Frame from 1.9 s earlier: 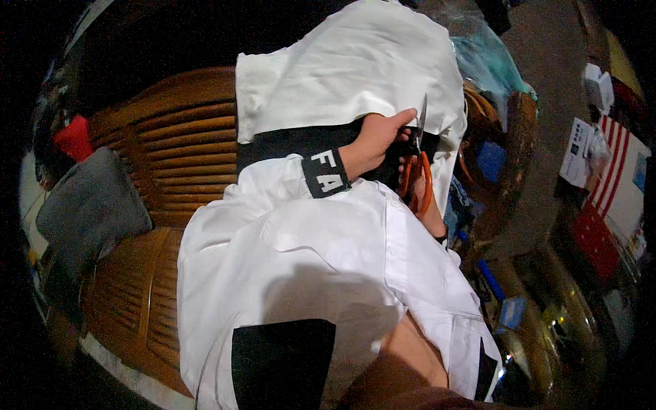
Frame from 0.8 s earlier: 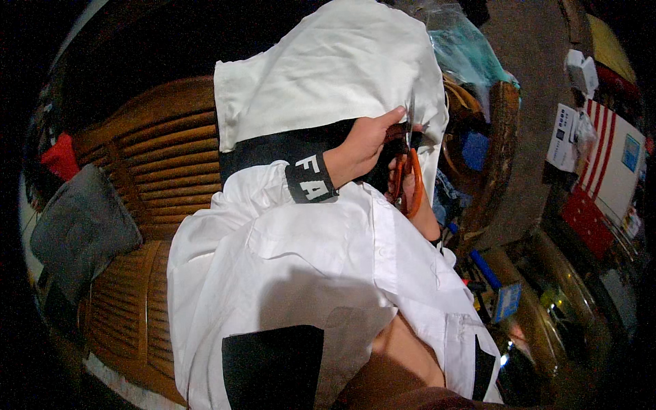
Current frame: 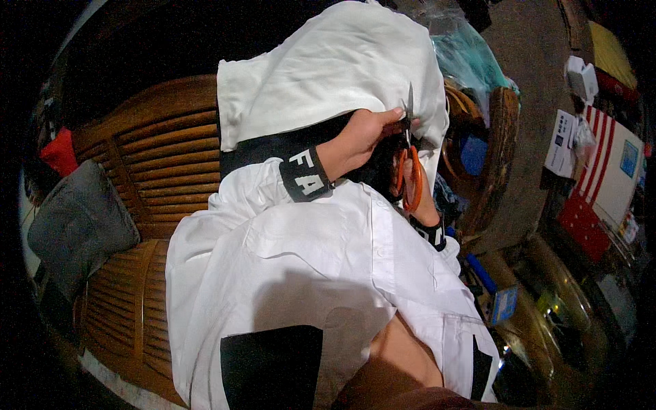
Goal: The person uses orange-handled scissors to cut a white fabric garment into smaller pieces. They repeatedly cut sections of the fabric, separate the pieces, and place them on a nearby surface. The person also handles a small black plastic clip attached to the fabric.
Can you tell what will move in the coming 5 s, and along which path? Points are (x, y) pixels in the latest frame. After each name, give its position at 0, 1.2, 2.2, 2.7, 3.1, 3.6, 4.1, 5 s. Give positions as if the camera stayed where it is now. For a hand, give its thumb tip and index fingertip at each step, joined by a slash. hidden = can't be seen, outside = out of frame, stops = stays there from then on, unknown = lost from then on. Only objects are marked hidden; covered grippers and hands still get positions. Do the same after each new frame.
orange-handled scissors: (408, 148) (406, 149) (413, 138) (419, 130) (419, 125) (421, 121) (422, 119) (424, 106)
white fabric garment: (346, 70) (345, 71) (344, 72) (344, 73) (342, 77) (343, 79) stops
left hand: (402, 110)/(412, 118) (400, 114)/(410, 125) (401, 120)/(401, 124) (402, 130)/(400, 127) (405, 139)/(395, 135) (403, 145)/(392, 136) (398, 137)/(388, 126) (394, 156)/(391, 139)
right hand: (404, 158)/(392, 156) (401, 156)/(389, 162) (412, 142)/(396, 151) (422, 132)/(406, 148) (423, 130)/(406, 134) (431, 123)/(410, 139) (433, 121)/(413, 145) (435, 103)/(415, 128)

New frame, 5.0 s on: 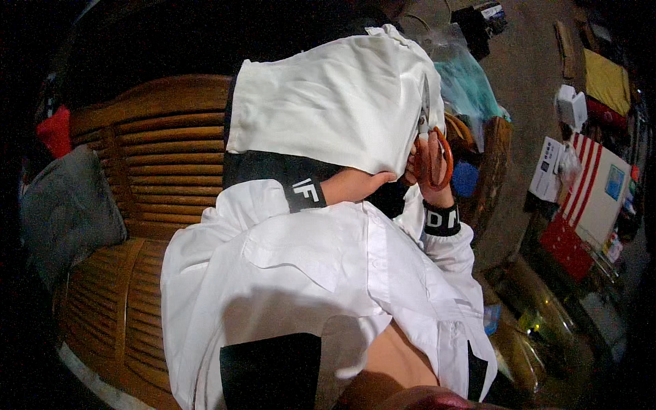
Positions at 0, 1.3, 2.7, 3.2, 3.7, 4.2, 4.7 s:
orange-handled scissors: (425, 131) (449, 118) (453, 113) (445, 118) (443, 119) (437, 119) (428, 118)
white fabric garment: (351, 102) (352, 108) (356, 114) (355, 109) (385, 89) (407, 102) (419, 100)
left hand: (393, 176)/(390, 160) (393, 194)/(390, 179) (387, 200)/(380, 184) (384, 190)/(375, 180) (388, 170)/(387, 167) (435, 81)/(426, 69) (434, 67)/(435, 62)
right hand: (436, 129)/(415, 151) (440, 130)/(427, 123) (450, 116)/(429, 118) (453, 115)/(431, 125) (448, 123)/(429, 129) (430, 129)/(419, 126) (423, 129)/(409, 125)

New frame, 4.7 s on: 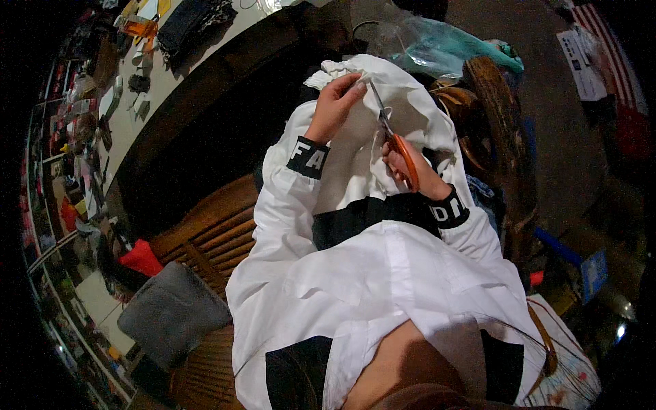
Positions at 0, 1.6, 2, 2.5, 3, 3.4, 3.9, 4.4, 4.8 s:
orange-handled scissors: (393, 135) (380, 136) (375, 131) (370, 129) (376, 130) (372, 134) stops
white fabric garment: (377, 123) (377, 111) (374, 109) (369, 109) (367, 110) (371, 108) stops
left hand: (363, 87)/(365, 78) (347, 76)/(350, 58) (345, 82)/(381, 101) (349, 91)/(380, 113) (364, 98)/(379, 119) (356, 99)/(384, 122) (360, 101)/(385, 122) (362, 104)/(384, 124) (363, 104)/(378, 122)
right hand: (390, 152)/(383, 152) (391, 145)/(372, 160) (388, 131)/(365, 157) (370, 125)/(367, 151) (374, 134)/(364, 136) (374, 127)/(369, 150) (375, 130)/(367, 153) (383, 123)/(368, 158) (384, 119)/(373, 151)

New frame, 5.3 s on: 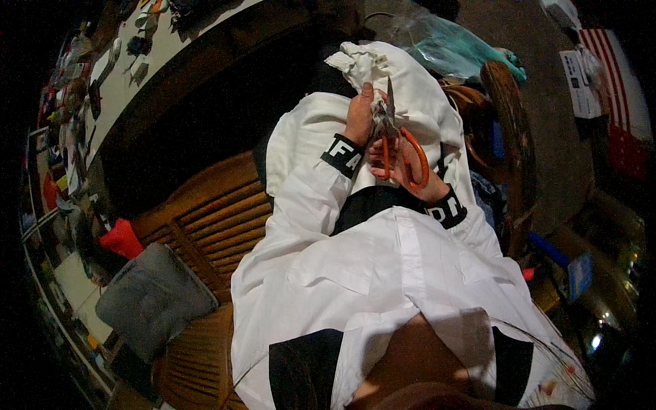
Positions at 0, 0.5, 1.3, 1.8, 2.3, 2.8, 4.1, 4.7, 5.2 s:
orange-handled scissors: (392, 131) (395, 119) (398, 117) (448, 134) (429, 142) (416, 124) (414, 143) (423, 118) (407, 119)
white fabric garment: (392, 98) (390, 96) (390, 97) (402, 111) (408, 83) stops
white fabric piece: hidden hidden hidden hidden (341, 123) outside outside hidden hidden
left hand: (366, 81)/(388, 103) (382, 88)/(395, 113) (388, 96)/(391, 113) (350, 61)/(364, 72) (354, 84)/(351, 70) outside outside (290, 181)/(281, 180) (282, 152)/(284, 146)
right hand: (404, 130)/(379, 144) (402, 113)/(386, 137) (404, 108)/(390, 134) (444, 132)/(431, 145) (419, 140)/(413, 150) (407, 122)/(404, 137) (400, 139)/(397, 147) (390, 132)/(398, 134) (379, 145)/(399, 135)

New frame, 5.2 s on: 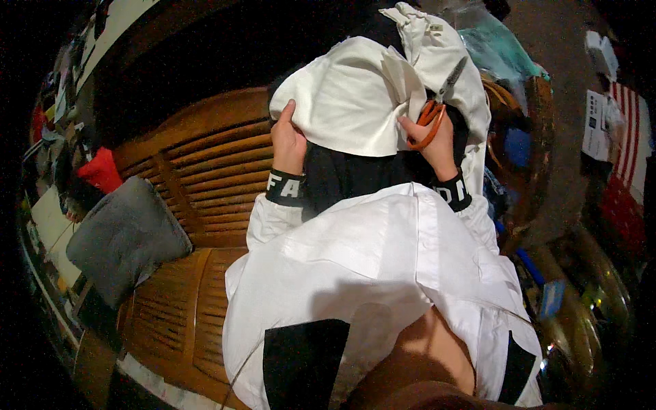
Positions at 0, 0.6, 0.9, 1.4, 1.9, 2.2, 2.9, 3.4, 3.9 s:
orange-handled scissors: (437, 102) (554, 73) (506, 131) (407, 165) (382, 161) (378, 147) (381, 145) (372, 139) (453, 9)
white fabric piece: (348, 98) (365, 16) (361, 77) (363, 78) (354, 79) (354, 76) (360, 74) (343, 64) outside
left hand: (290, 102)/(293, 97) (263, 31)/(265, 19) (291, 101)/(297, 93) (350, 105)/(351, 109) (354, 108)/(352, 102) (359, 115)/(362, 116) (352, 109)/(375, 111) (355, 102)/(387, 103) outside
right hand: (401, 120)/(422, 117) (525, 67)/(520, 59) (487, 110)/(487, 110) (404, 174)/(393, 170) (379, 172)/(373, 175) (369, 157)/(363, 162) (390, 163)/(358, 164) (386, 165)/(350, 154) (517, 30)/(426, 22)

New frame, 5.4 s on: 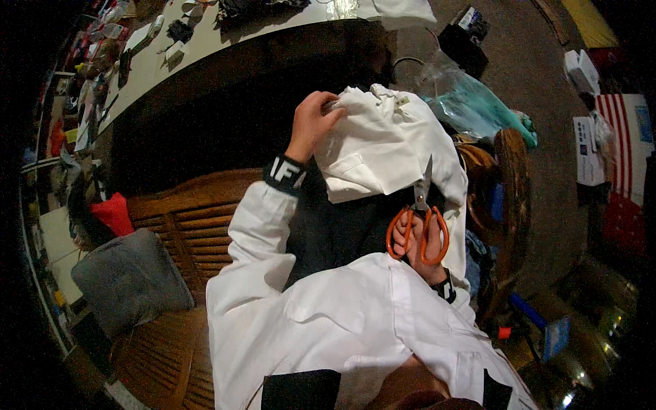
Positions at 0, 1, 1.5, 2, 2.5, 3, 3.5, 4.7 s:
white fabric piece: (369, 149) (381, 136) (373, 140) stops
left hand: (346, 114)/(337, 101) (381, 96)/(379, 72) (343, 204)/(345, 177) (336, 157)/(344, 147) (344, 185)/(354, 167) (409, 190)/(412, 206) (416, 172)/(422, 182) (415, 174)/(422, 183)
right hand: (435, 210)/(405, 224) (427, 204)/(401, 214) (433, 202)/(407, 213) (447, 199)/(413, 212) (448, 200)/(416, 213) (450, 201)/(412, 211) (455, 204)/(411, 211) (440, 204)/(411, 223)

